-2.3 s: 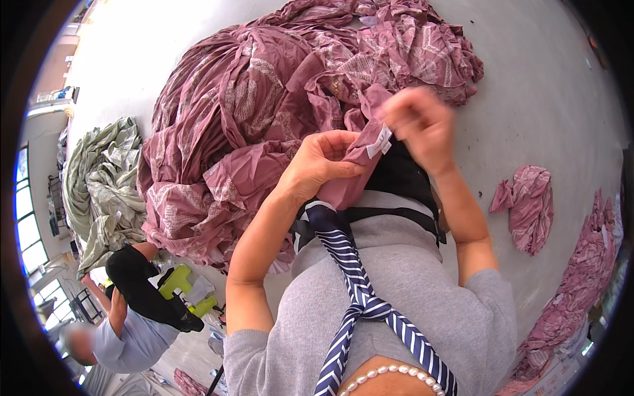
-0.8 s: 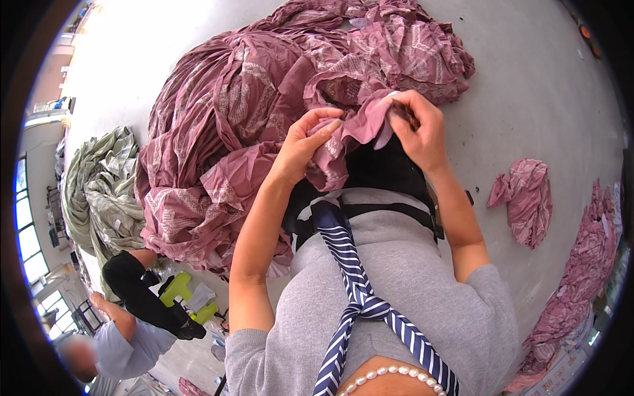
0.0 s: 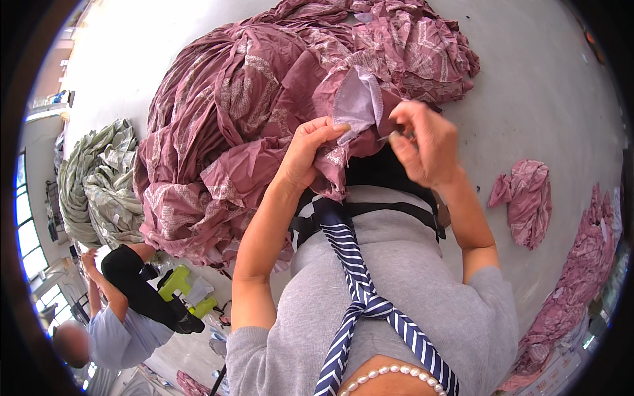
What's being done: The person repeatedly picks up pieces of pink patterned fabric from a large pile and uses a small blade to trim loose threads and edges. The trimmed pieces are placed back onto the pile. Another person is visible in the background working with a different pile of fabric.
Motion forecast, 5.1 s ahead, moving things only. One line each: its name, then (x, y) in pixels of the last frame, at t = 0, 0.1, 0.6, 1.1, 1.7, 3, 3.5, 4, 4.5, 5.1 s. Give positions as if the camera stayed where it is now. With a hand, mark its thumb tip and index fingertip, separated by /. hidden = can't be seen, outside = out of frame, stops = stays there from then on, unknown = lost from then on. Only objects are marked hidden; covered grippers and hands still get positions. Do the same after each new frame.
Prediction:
small black thread snips: (398, 134) (382, 142) (377, 145) (417, 109) (361, 184) (352, 194) (403, 135) (432, 97) (387, 129) (436, 85)
pink patterned garment: (349, 114) (350, 113) (352, 116) (365, 133) (368, 112) (363, 119) (366, 116) (363, 112) (356, 116) (357, 112)
left hand: (340, 128)/(340, 133) (340, 126)/(340, 131) (343, 128)/(345, 136) (336, 204)/(335, 193) (383, 119)/(377, 116) (348, 125)/(351, 126) (348, 115)/(346, 117) (333, 125)/(332, 126) (325, 118)/(327, 120) (328, 150)/(326, 151)
right hand: (383, 136)/(397, 115) (372, 151)/(384, 132) (370, 153)/(380, 137) (410, 112)/(404, 119) (363, 164)/(357, 156) (356, 189)/(347, 176) (378, 129)/(391, 123) (419, 95)/(411, 100) (371, 133)/(385, 121) (428, 77)/(421, 81)

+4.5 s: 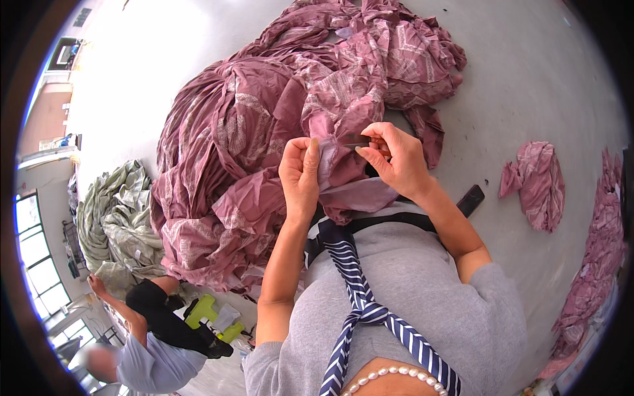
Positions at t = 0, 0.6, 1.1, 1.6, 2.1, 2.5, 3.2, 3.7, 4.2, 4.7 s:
small black thread snips: (372, 145) (419, 90) (371, 70) (365, 119) (356, 186) (372, 123) (375, 127) (363, 120) (353, 161) (356, 138)
pink patterned garment: (342, 137) (342, 133) (297, 168) (299, 197) (282, 187) (282, 188) (281, 189) (278, 197) (271, 197) (269, 195)
left hand: (313, 143)/(316, 145) (320, 173)/(319, 175) (209, 289)/(211, 289) (327, 143)/(318, 113) (354, 154)/(350, 142) (341, 146)/(341, 132) (342, 146)/(348, 140) (329, 138)/(330, 137) (320, 142)/(325, 129) (326, 143)/(329, 131)
right hand: (358, 150)/(369, 137) (409, 83)/(404, 88) (355, 75)/(362, 78) (338, 187)/(330, 176) (359, 189)/(359, 175) (355, 133)/(355, 140) (361, 135)/(363, 138) (345, 131)/(341, 137) (343, 166)/(342, 159) (355, 148)/(364, 129)

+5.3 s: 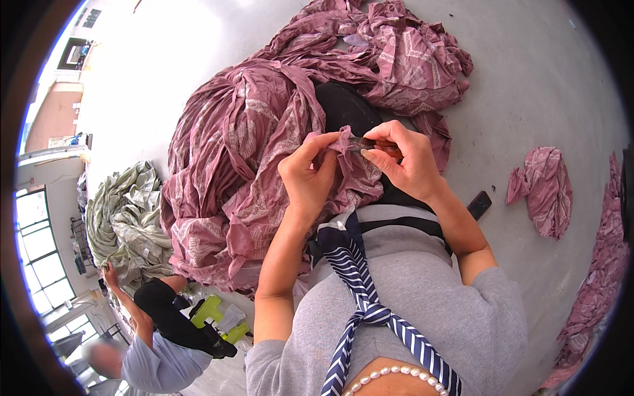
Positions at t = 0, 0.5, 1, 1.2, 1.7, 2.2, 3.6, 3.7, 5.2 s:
small black thread snips: (368, 144) (377, 136) (368, 147) (370, 150) (389, 126) (363, 145) (392, 115) (392, 116) (385, 131)
left hand: (330, 147)/(335, 133) (335, 153)/(341, 137) (339, 157)/(337, 152) (339, 158)/(336, 152) (329, 155)/(327, 151) (316, 143)/(312, 141) (332, 139)/(346, 133) (331, 139)/(347, 134) (329, 133)/(350, 142)
right hand: (363, 155)/(372, 137) (368, 143)/(379, 128) (365, 159)/(374, 141) (369, 154)/(375, 141) (367, 128)/(368, 126) (351, 151)/(357, 135) (375, 120)/(376, 128) (374, 121)/(376, 129) (374, 141)/(385, 128)

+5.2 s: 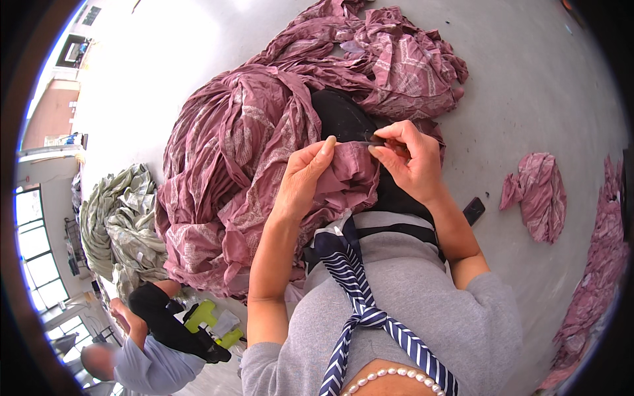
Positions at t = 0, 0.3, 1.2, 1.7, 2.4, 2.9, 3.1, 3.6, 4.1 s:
small black thread snips: (381, 142) (369, 152) (451, 87) (448, 87) (453, 84) (295, 207) (312, 200) (366, 174) (357, 171)
pink patterned garment: (277, 198) (273, 202) (244, 215) (220, 221) stops
pink patterned garment: (411, 74) (411, 74) (411, 74) (414, 72) (444, 39) (346, 141) (359, 133) (337, 139) (332, 140)
left hand: (326, 143)/(347, 152) (332, 142)/(353, 154) (124, 245)/(116, 254) (283, 201)/(269, 181) (292, 171)/(273, 152) (266, 140)/(253, 121) (328, 143)/(317, 115) (293, 137)/(297, 138) (301, 142)/(292, 130)
right hand: (370, 151)/(381, 138) (368, 163)/(381, 146) (443, 85)/(445, 87) (432, 89)/(443, 80) (433, 83)/(431, 87) (303, 232)/(300, 229) (308, 230)/(304, 227) (355, 183)/(357, 175) (339, 177)/(340, 179)

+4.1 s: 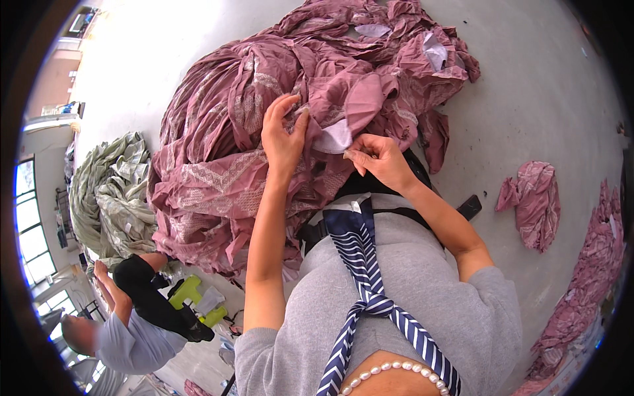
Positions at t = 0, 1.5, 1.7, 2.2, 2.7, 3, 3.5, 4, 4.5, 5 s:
small black thread snips: (367, 151) (396, 189) (387, 210) (390, 147) (389, 85) (359, 126) (375, 117) (355, 122) (356, 110) (332, 146)
pink patterned garment: (352, 114) (307, 137) (310, 138) (305, 125) (302, 125) (299, 123) (300, 123) (299, 126) (298, 126) (328, 101)
left hand: (311, 116)/(302, 103) (187, 174)/(181, 171) (189, 168)/(179, 166) (333, 164)/(342, 138) (346, 155)/(348, 138) (352, 153)/(353, 136) (348, 137)/(348, 136) (317, 130)/(321, 133) (316, 132)/(321, 126) (306, 137)/(307, 117)
right hand: (348, 156)/(348, 158) (401, 178)/(392, 172) (391, 204)/(382, 197) (414, 155)/(413, 145) (373, 90)/(382, 74) (350, 132)/(349, 121) (359, 120)/(365, 112) (352, 129)/(360, 117) (350, 123)/(359, 110) (332, 148)/(330, 139)

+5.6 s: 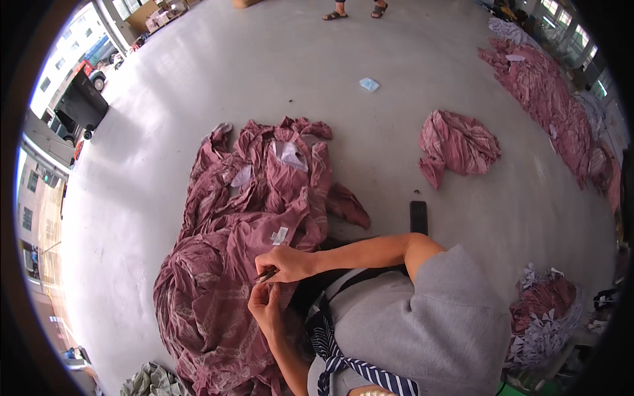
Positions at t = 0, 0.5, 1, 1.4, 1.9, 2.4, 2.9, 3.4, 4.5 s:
small black thread snips: (266, 274) (265, 271) (279, 270) (275, 264) (302, 237) (317, 290) (291, 249) (286, 251) (282, 245)
pink patterned garment: (243, 262) (242, 260) (245, 288) (243, 291) (260, 292) (261, 287) (257, 289) stops
left hand: (274, 284)/(270, 280) (260, 280)/(261, 280) (265, 278)/(264, 276) (262, 278)/(262, 277) (282, 317)/(274, 315) (283, 262)/(276, 264) (272, 269)/(265, 262) stops
right hand: (264, 284)/(265, 272) (268, 276)/(268, 264) (283, 273)/(283, 261) (277, 263)/(278, 253) (295, 248)/(293, 242) (324, 284)/(314, 280) (294, 252)/(293, 241) (287, 253)/(289, 244) (274, 251)/(276, 246)

